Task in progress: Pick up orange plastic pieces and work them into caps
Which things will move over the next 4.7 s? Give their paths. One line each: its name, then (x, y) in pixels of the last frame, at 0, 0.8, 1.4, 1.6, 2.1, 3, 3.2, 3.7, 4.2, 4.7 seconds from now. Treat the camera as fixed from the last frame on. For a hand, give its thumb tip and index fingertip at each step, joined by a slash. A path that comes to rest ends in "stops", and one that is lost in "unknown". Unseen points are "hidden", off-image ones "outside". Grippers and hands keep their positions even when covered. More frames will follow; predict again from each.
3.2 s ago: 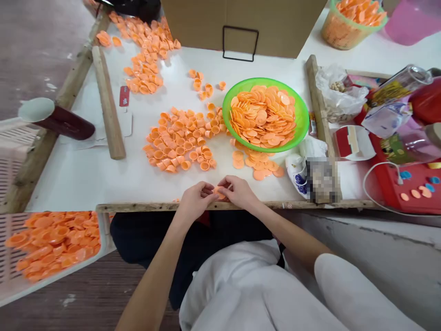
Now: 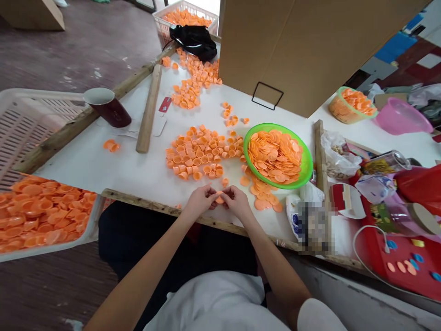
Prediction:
orange plastic disc: (220, 199) (215, 209) (101, 184) stops
orange plastic disc: hidden hidden (243, 183) (241, 188) (229, 193) (223, 198) (223, 195) (224, 191) (223, 199) (224, 202)
small orange plastic cup: hidden hidden (225, 181) (229, 181) (221, 200) (224, 200) (224, 199) (223, 204) stops
left hand: (222, 194)/(217, 197) (222, 194)/(221, 195) (203, 184)/(206, 179) (228, 186)/(231, 182) (219, 195)/(222, 192) (224, 194)/(220, 194) (226, 194)/(220, 195) (225, 192)/(224, 191) (225, 199)/(224, 196) (225, 200)/(224, 199)
right hand: (221, 194)/(223, 195) (220, 197)/(225, 196) (245, 186)/(244, 178) (242, 190)/(242, 183) (236, 191)/(233, 189) (225, 190)/(228, 194) (224, 193)/(227, 195) (233, 187)/(231, 193) (225, 198)/(228, 201) (225, 199)/(229, 202)

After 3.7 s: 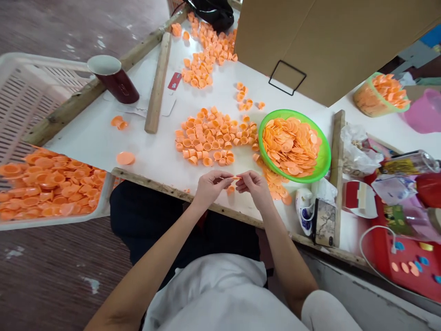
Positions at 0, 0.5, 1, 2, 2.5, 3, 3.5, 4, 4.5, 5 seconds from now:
orange plastic disc: (235, 178) (233, 188) (232, 192) (232, 196) (125, 166) stops
orange plastic disc: hidden hidden hidden hidden hidden (261, 180) (264, 186) (226, 185) (224, 186) (222, 186)
small orange plastic cup: hidden hidden hidden hidden hidden (212, 170) (220, 183) (221, 187) stops
left hand: (234, 179)/(232, 178) (232, 186)/(231, 183) (232, 186)/(231, 185) (228, 184)/(228, 183) (193, 165)/(195, 159) (212, 173)/(212, 168) (218, 186)/(220, 182) (216, 183)/(217, 179) (222, 184)/(221, 185) (223, 183)/(222, 183)
right hand: (242, 175)/(240, 180) (232, 185)/(234, 188) (232, 186)/(235, 189) (229, 182)/(233, 186) (262, 184)/(259, 177) (261, 184)/(258, 181) (264, 181)/(262, 180) (232, 180)/(232, 183) (226, 185)/(229, 183) (224, 183)/(225, 182)

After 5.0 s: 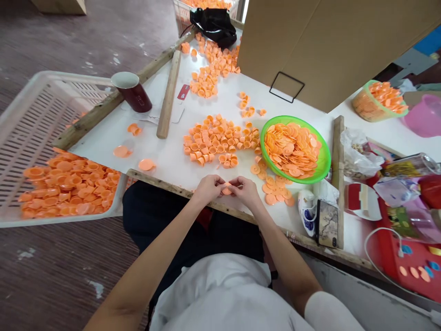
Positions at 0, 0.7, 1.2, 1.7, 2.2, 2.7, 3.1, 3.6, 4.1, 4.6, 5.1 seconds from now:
orange plastic disc: (226, 188) (227, 190) (227, 191) (227, 191) (151, 165) stops
orange plastic disc: hidden hidden hidden hidden (252, 172) (243, 182) (237, 188) (227, 190) (228, 192) (229, 184) (197, 179)
small orange plastic cup: hidden hidden hidden hidden hidden (218, 182) (221, 186) (226, 192) hidden hidden hidden
left hand: (226, 186)/(226, 186) (226, 188)/(224, 189) (226, 187)/(223, 189) (224, 187)/(221, 188) (196, 168)/(198, 160) (216, 182)/(217, 174) (220, 190)/(225, 183) (222, 187)/(222, 183) (226, 191)/(224, 190) (228, 187)/(224, 186) (185, 171)/(185, 161)
right hand: (227, 186)/(228, 185) (227, 189)/(230, 189) (226, 188)/(229, 188) (227, 185)/(229, 187) (250, 176)/(248, 168) (248, 178)/(244, 178) (241, 184)/(242, 186) (230, 186)/(232, 188) (227, 187)/(232, 189) (227, 185)/(231, 187) (255, 178)/(257, 172)

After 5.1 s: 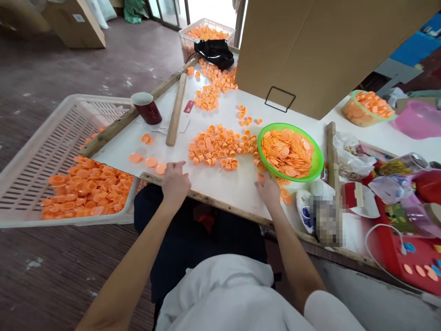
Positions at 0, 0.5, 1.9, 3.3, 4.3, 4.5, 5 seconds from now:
orange plastic disc: (203, 179) (171, 173) stops
orange plastic disc: (260, 177) (260, 180) (237, 185) stops
small orange plastic cup: hidden (219, 166) (237, 190) (239, 188) (239, 189) (238, 190) hidden
left hand: (192, 174)/(192, 165) (223, 168)/(222, 169) (236, 185)/(236, 185) stops
right hand: (256, 180)/(258, 175) (263, 180)/(260, 179) (240, 183)/(241, 185) stops

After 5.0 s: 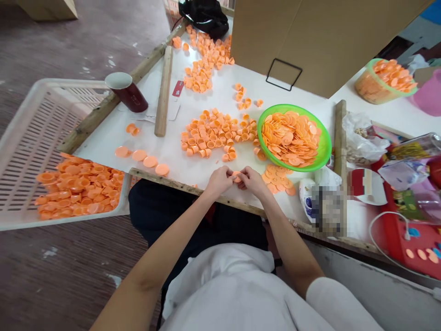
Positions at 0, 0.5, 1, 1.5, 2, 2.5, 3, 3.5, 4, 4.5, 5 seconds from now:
orange plastic disc: (236, 176) (237, 175) (239, 174) (238, 176) (236, 171) (232, 176) (235, 176) (235, 176) (166, 169) stops
orange plastic disc: hidden hidden hidden hidden hidden hidden hidden hidden hidden (264, 188) (232, 183)
small orange plastic cup: hidden hidden hidden hidden hidden hidden hidden hidden hidden (222, 172) (230, 186)
right hand: (238, 174)/(240, 177) (236, 181)/(238, 177) (240, 174)/(241, 179) (235, 177)/(239, 179) (230, 173)/(237, 173) (227, 174)/(232, 176) (227, 175)/(232, 176) (228, 178)/(233, 174) (263, 181)/(262, 173) (267, 179)/(264, 177) (234, 181)/(236, 182)

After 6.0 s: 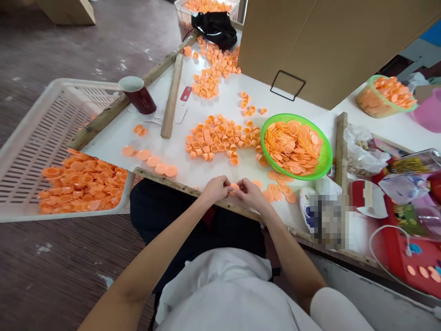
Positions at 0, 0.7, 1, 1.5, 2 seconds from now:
orange plastic disc: (234, 188) (234, 191) (225, 184) (178, 168) (178, 168)
orange plastic disc: (258, 184) (258, 184) (257, 184) (255, 185) (247, 181)
small orange plastic cup: hidden hidden hidden (205, 158) (227, 181)
left hand: (232, 190)/(229, 190) (232, 190)/(230, 190) (220, 184)/(220, 178) (205, 161)/(205, 155) (224, 181)/(226, 174)
right hand: (234, 190)/(237, 190) (236, 185)/(238, 189) (239, 185)/(240, 187) (257, 189)/(254, 184) (252, 181)/(249, 181)

